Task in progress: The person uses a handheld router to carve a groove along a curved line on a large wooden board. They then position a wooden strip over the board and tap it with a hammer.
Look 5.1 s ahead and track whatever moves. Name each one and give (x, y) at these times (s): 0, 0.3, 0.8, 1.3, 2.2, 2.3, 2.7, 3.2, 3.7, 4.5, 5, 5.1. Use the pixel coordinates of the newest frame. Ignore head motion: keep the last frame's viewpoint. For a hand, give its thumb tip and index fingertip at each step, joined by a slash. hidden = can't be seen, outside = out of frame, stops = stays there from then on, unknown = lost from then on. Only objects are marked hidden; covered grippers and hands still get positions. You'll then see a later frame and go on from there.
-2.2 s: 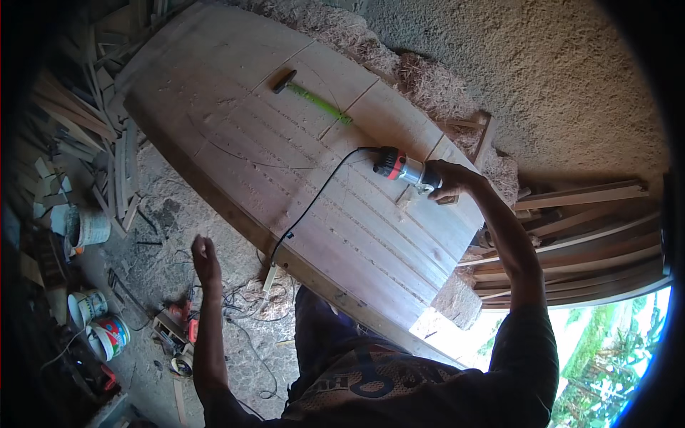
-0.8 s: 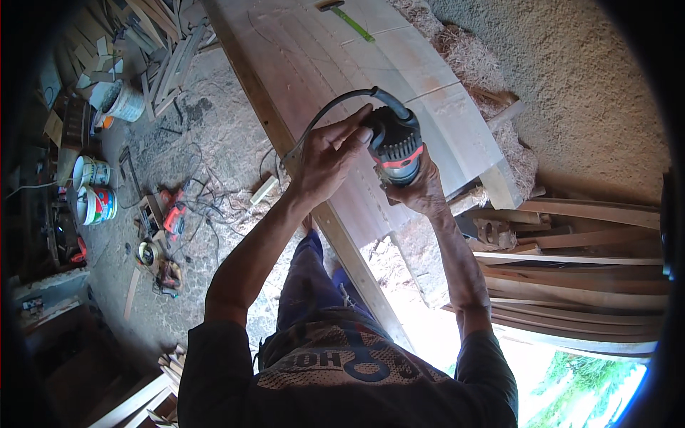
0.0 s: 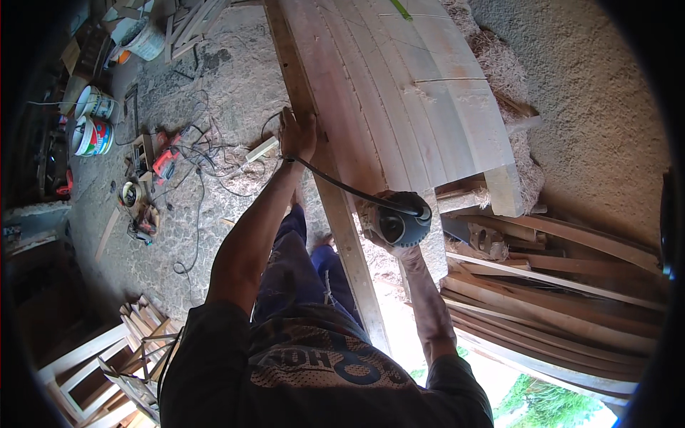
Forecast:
black and red corded handheld router: (398, 219) (393, 225) (393, 230) (391, 218) (386, 193) (382, 190) (380, 154) (374, 133) (397, 217) (394, 210) (390, 195) (386, 181)
left hand: (308, 113)/(285, 106) (318, 111)/(318, 125) (316, 114)/(317, 126) (317, 116)/(316, 127) (317, 115)/(318, 128) (315, 115)/(316, 126) (319, 116)/(320, 128) (318, 116)/(325, 123) (317, 110)/(317, 124) stops
right hand: (373, 225)/(378, 200) (380, 233)/(384, 201) (385, 219)/(384, 204) (387, 203)/(375, 197) (376, 199)/(374, 172) (362, 201)/(365, 170) (345, 182)/(354, 145) (341, 161)/(351, 126) (373, 223)/(377, 197) (370, 226)/(374, 193) (372, 204)/(370, 178) (357, 194)/(362, 162)

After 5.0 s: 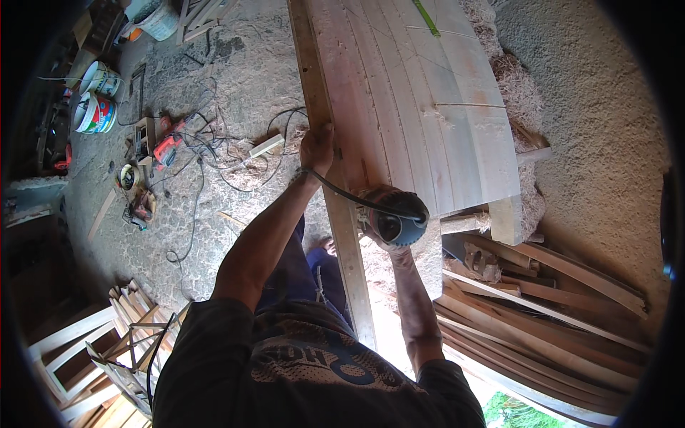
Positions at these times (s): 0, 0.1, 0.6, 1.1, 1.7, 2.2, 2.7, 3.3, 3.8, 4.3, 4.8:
black and red corded handheld router: (395, 216) (393, 202) (384, 153) (378, 118) (368, 78) (361, 53) (359, 50) (355, 53) (353, 26) (344, 5) outside
left hand: (329, 125)/(327, 134) (329, 125)/(327, 135) (332, 129)/(336, 139) (334, 131)/(334, 131) (336, 133)/(335, 140) (338, 137)/(336, 142) (284, 97)/(288, 114) (312, 31)/(312, 38) (313, 35)/(314, 44) stops
right hand: (376, 224)/(377, 197) (363, 213)/(371, 180) (348, 176)/(363, 141) (343, 142)/(357, 111) (335, 105)/(350, 79) (331, 80)/(347, 57) (333, 74)/(346, 50) (327, 72)/(337, 51) (323, 45)/(334, 25) (315, 25)/(327, 7) (319, 13)/outside

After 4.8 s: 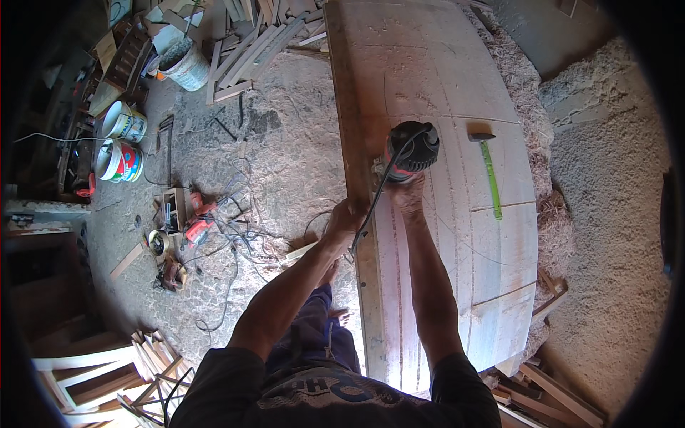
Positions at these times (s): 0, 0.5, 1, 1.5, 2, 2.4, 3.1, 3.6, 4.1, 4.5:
black and red corded handheld router: (409, 151) (403, 125) (398, 108) (397, 99) (395, 94) (398, 91) (392, 87) (402, 118) (414, 198) (416, 277)
right hand: (378, 178)/(390, 154) (371, 155)/(385, 130) (369, 140)/(383, 112) (369, 126)/(383, 104) (366, 121)/(382, 100) (367, 118)/(384, 97) (363, 116)/(383, 93) (370, 149)/(384, 120) (378, 224)/(395, 191) (385, 284)/(400, 261)

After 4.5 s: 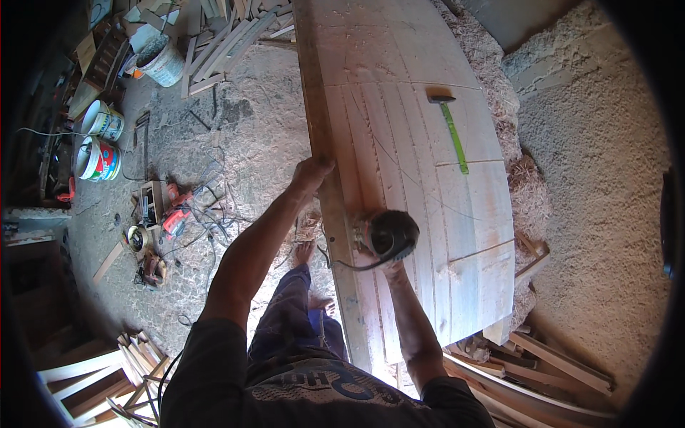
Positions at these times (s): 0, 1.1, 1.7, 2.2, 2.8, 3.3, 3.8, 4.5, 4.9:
black and red corded handheld router: (389, 234) (400, 288) (401, 368) (420, 379) (432, 348) (441, 282) (450, 264) (449, 258) (452, 263)
left hand: (334, 161)/(334, 165) (344, 209)/(341, 210) (346, 200)/(342, 201) (376, 266)/(369, 247) (422, 351)/(424, 333) (396, 273)/(391, 231) (361, 231)/(366, 187) (353, 231)/(361, 185) (355, 232)/(364, 187)
right hand: (358, 245)/(370, 219) (364, 300)/(374, 278) (390, 367)/(397, 342) (392, 391)/(410, 370) (408, 362)/(432, 342) (426, 322)/(448, 300) (451, 303)/(461, 280) (455, 300)/(459, 275) (454, 296)/(472, 261)

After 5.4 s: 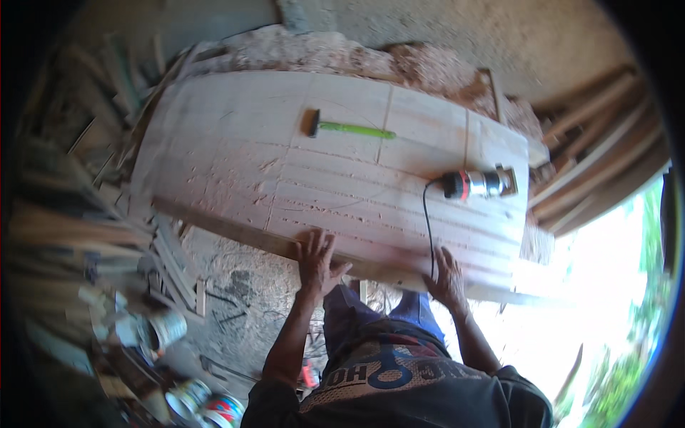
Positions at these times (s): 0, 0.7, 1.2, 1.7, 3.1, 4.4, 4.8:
black and red corded handheld router: (475, 184) (475, 184) (480, 188) (470, 192) (483, 151) stops
long wooden strip: (364, 270) (364, 270) (364, 270) (364, 270) (364, 270) (335, 273) (328, 265)
left hand: (350, 266)/(334, 235) (314, 260)/(322, 235) (312, 263)/(322, 236) (311, 268)/(317, 242) (305, 269)/(315, 248) (279, 247)/(283, 237) (266, 246)/(275, 233)
right hand: (426, 276)/(440, 245) (416, 262)/(440, 242) (488, 212)/(486, 184) (489, 202)/(482, 186) (446, 140)/(435, 115) (383, 286)/(375, 260) (383, 284)/(373, 261)

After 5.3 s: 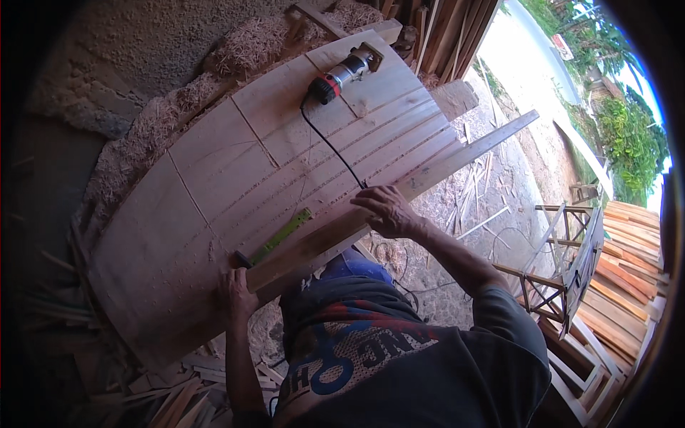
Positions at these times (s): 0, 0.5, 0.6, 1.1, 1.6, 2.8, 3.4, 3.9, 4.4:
green-handled hammer: (275, 240) (275, 240) (275, 240) (275, 240) (287, 263) (234, 273) (439, 192) (442, 179) (412, 192)
long wooden strip: (337, 232) (347, 210) (335, 208) (278, 231) (263, 232) (281, 227) (316, 198) (312, 193) (314, 201)
left hand: (248, 288)/(244, 272) (247, 274)/(240, 261) (243, 269)/(231, 267) (234, 241)/(231, 241) (207, 250)/(209, 248) (206, 245)/(206, 249) (189, 246)/(177, 260) (181, 244)/(169, 258) (197, 272)/(180, 267)
right hand: (379, 214)/(359, 197) (440, 167)/(427, 158) (419, 153)/(408, 141) (271, 294)/(254, 289) (276, 269)/(267, 263) (234, 280)/(213, 262) (432, 196)/(447, 173) (436, 187)/(447, 163) (403, 201)/(413, 187)

